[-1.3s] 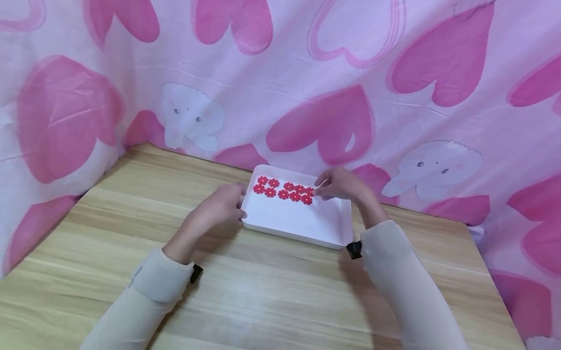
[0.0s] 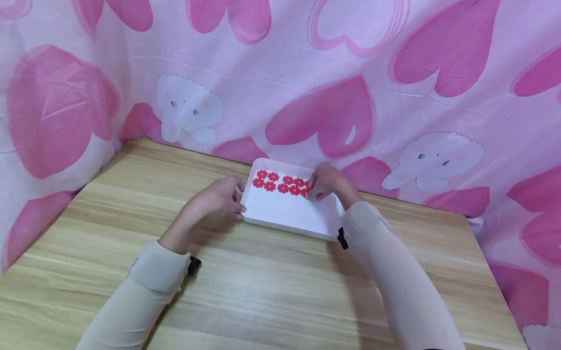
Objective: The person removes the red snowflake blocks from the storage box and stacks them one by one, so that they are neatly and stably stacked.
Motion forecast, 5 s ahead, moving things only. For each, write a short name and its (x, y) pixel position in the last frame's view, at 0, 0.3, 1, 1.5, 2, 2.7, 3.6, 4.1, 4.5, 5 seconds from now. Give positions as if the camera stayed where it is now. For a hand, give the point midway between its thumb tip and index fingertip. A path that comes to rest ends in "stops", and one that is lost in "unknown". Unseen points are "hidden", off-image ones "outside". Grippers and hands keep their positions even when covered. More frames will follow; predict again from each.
red snowflake block: (305, 193) (305, 192) (320, 189) (343, 190) (373, 206) (375, 217) stops
right hand: (309, 194) (310, 195) (326, 189) (349, 190) (378, 206) (379, 212) (340, 183) (315, 181) (300, 186) (292, 191)

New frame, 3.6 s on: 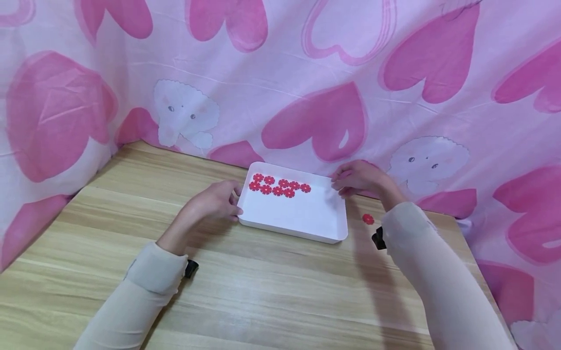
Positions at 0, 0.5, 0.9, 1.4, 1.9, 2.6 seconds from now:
red snowflake block: (289, 193) (289, 193) (289, 193) (287, 193) (291, 193) (316, 188)
right hand: (334, 185) (310, 183) (295, 189) (288, 193) (293, 192) (319, 187)

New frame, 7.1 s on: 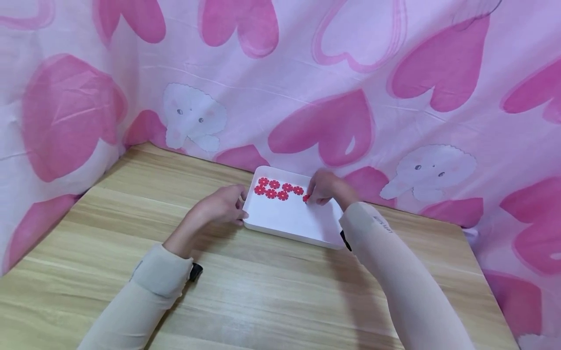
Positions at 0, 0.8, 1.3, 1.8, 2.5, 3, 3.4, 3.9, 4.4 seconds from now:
red snowflake block: (307, 198) (309, 202) (321, 200) (337, 196) (366, 202) (375, 220) (373, 224) stops
right hand: (308, 200) (312, 201) (325, 198) (342, 195) (371, 203) (383, 221) (380, 223) (377, 222) (370, 209)

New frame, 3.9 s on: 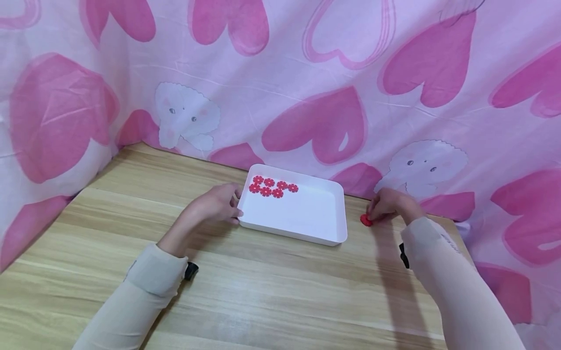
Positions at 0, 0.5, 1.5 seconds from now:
right hand: (370, 218) (364, 205) (320, 185)

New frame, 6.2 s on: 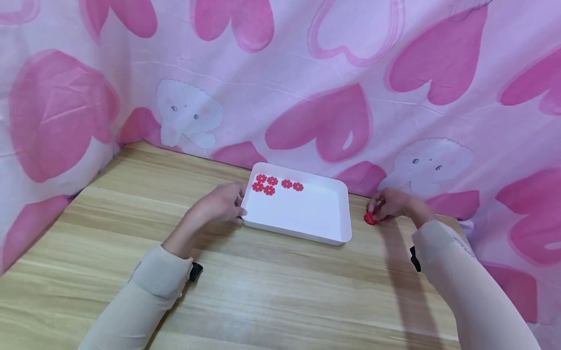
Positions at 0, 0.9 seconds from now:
right hand: (375, 218) (365, 200)

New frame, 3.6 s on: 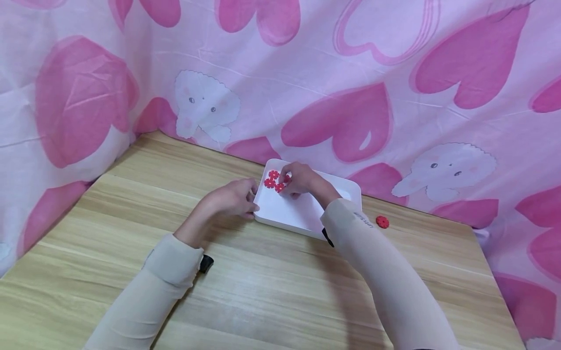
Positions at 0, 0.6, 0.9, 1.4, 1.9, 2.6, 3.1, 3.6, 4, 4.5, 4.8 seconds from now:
red snowflake block: (280, 188) (288, 190) (296, 186) (319, 184) (341, 185) (376, 204) (385, 219) (382, 220) (382, 220) (382, 220) hidden
right hand: (281, 190) (289, 189) (299, 185) (323, 184) (345, 185) (380, 204) (388, 219) (383, 208) (362, 195) (333, 182) (319, 181)

